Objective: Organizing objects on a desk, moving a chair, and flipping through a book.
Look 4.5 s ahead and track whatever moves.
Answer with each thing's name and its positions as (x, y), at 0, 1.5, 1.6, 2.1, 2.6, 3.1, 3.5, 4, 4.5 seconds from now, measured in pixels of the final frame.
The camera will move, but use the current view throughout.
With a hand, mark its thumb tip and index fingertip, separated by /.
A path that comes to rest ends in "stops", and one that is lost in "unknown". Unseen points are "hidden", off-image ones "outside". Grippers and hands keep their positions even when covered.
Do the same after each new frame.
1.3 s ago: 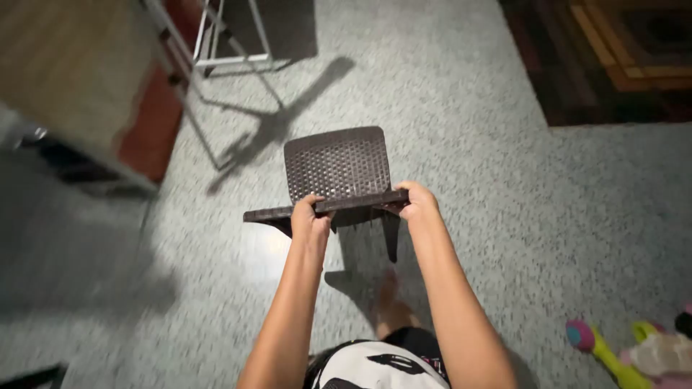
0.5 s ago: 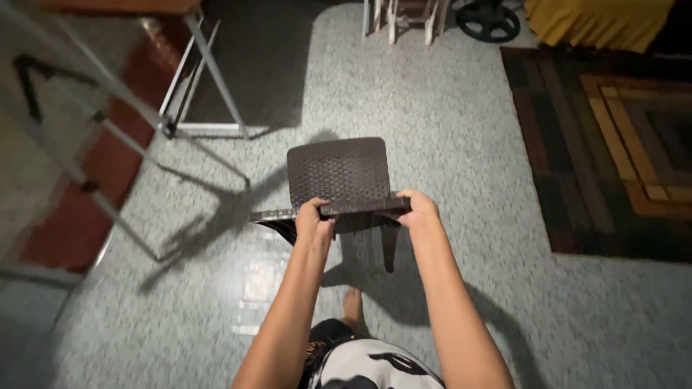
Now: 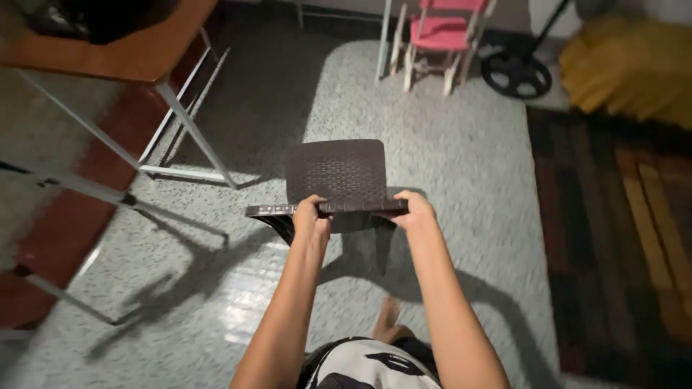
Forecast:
dark brown plastic chair: (337, 194) (291, 25) (286, 21) (280, 7) (281, 14) (282, 18) (284, 13) (277, 11) (277, 11)
left hand: (323, 195)/(318, 198) outside outside outside outside outside outside outside outside
right hand: (396, 192)/(391, 195) outside outside outside outside outside outside outside outside

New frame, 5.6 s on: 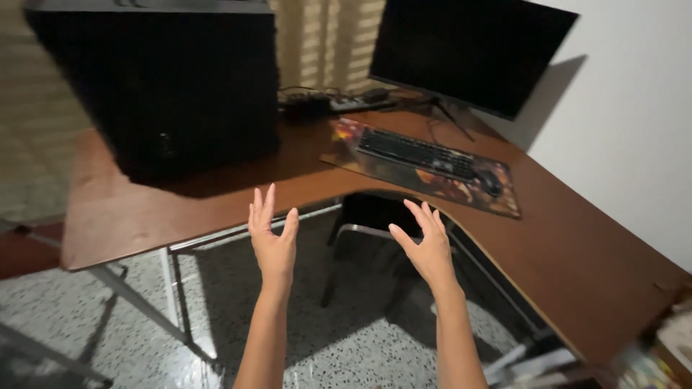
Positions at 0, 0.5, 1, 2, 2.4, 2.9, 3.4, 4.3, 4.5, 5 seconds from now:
left hand: (297, 212)/(274, 186) (340, 213)/(325, 184) (354, 219)/(345, 192) (437, 200)/(433, 181) (439, 168)/(432, 150) (443, 149)/(438, 132) (481, 146)/(480, 132) (513, 158)/(513, 144) (540, 175)/(543, 159) (659, 300)/(677, 287)
right hand: (393, 229)/(408, 201) (425, 229)/(453, 202) (430, 239)/(459, 215) (486, 221)/(508, 207) (486, 185)/(503, 167) (491, 171)/(508, 154) (529, 176)/(551, 166) (544, 182)/(568, 171) (566, 198)/(596, 189) (657, 313)/outside

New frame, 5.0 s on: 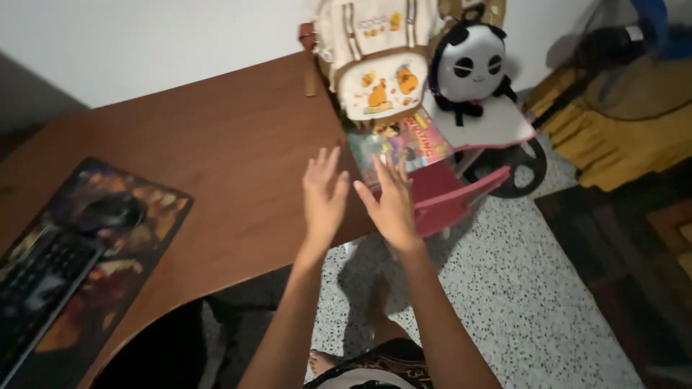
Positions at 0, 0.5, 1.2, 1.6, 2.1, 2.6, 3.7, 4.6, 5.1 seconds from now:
stack of colorful children's books: (398, 145) (398, 145) (401, 152) (402, 155) (420, 152) (460, 155) (322, 164) (307, 163) (308, 168)
left hand: (344, 174)/(335, 148) (392, 169)/(375, 165) (375, 173)/(358, 183) (374, 166)/(374, 171) (398, 171)/(388, 176) (407, 148)/(400, 162) (284, 177)/(283, 178) (276, 186)/(255, 172) (281, 196)/(258, 189)
right hand: (356, 184)/(375, 153) (405, 162)/(418, 153) (415, 170)/(416, 175) (416, 164)/(417, 166) (430, 159)/(430, 159) (483, 149)/(487, 142) (353, 146)/(348, 151) (340, 147)/(340, 135) (339, 157)/(342, 152)

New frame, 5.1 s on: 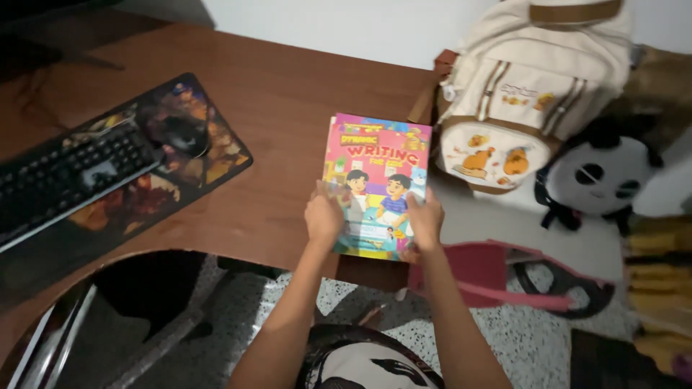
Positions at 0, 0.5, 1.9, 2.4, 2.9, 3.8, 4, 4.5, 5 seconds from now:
cream capybara backpack: (524, 95) (524, 95) (527, 88) (536, 76) (605, 25) outside outside (394, 33) (394, 33)
left hand: (335, 198)/(319, 179) (333, 187)/(326, 178) (495, 94)/(469, 67) (504, 66)/(500, 66) outside/(537, 2) outside outside (350, 125)/(318, 98) (355, 155)/(331, 125)
right hand: (408, 193)/(414, 188) (393, 202)/(412, 184) (573, 95)/(610, 91) (593, 86)/(578, 93) outside outside outside (400, 114)/(445, 96) (398, 170)/(437, 165)

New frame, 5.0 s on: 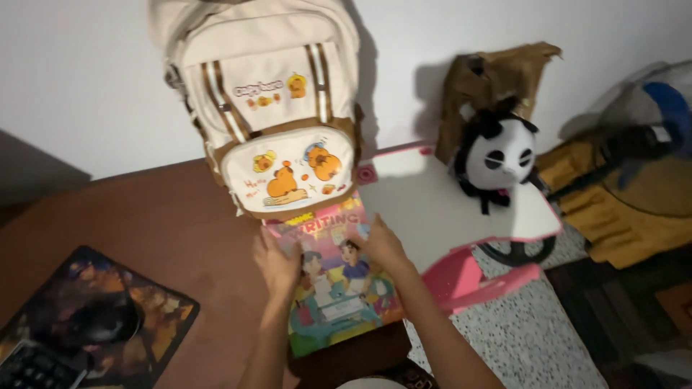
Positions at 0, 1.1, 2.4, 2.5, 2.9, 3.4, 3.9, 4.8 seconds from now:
black and white panda bag: (500, 155) (500, 155) (498, 157) (499, 159) (503, 162) (441, 164) (420, 165) (403, 174)
brown canvas tote bag: (492, 92) (492, 92) (479, 89) (475, 93) (475, 98) (395, 108) (412, 96) (403, 98)
left hand: (302, 245)/(264, 228) (507, 223)/(495, 209) (504, 147)/(466, 124) (508, 147)/(469, 126) (504, 147)/(485, 134) (436, 139)/(436, 139) (421, 145)/(424, 137) (424, 232)/(411, 220)
right hand: (350, 239)/(380, 214) (540, 205)/(541, 188) (525, 83)/(528, 79) (518, 87)/(530, 86) (528, 86)/(521, 83) (460, 96)/(446, 95) (473, 98)/(464, 91) (457, 218)/(451, 203)

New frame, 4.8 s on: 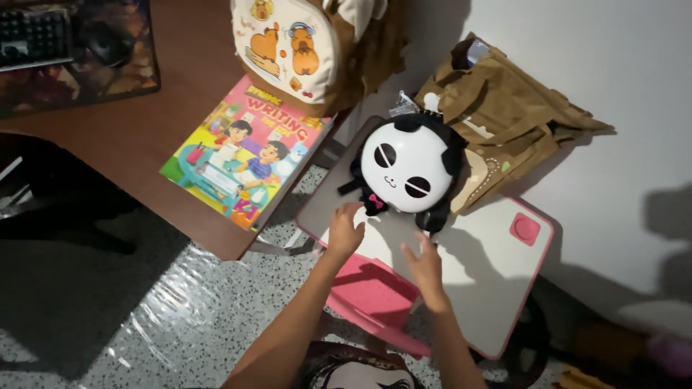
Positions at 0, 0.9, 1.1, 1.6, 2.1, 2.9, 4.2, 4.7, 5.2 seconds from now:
left hand: (361, 223)/(361, 203) (344, 271)/(339, 244) (344, 309)/(338, 285) outside/(247, 372) outside outside outside outside outside
right hand: (403, 245)/(415, 231) (396, 286)/(414, 263) (395, 324)/(413, 298) outside/(329, 373) outside outside outside outside outside

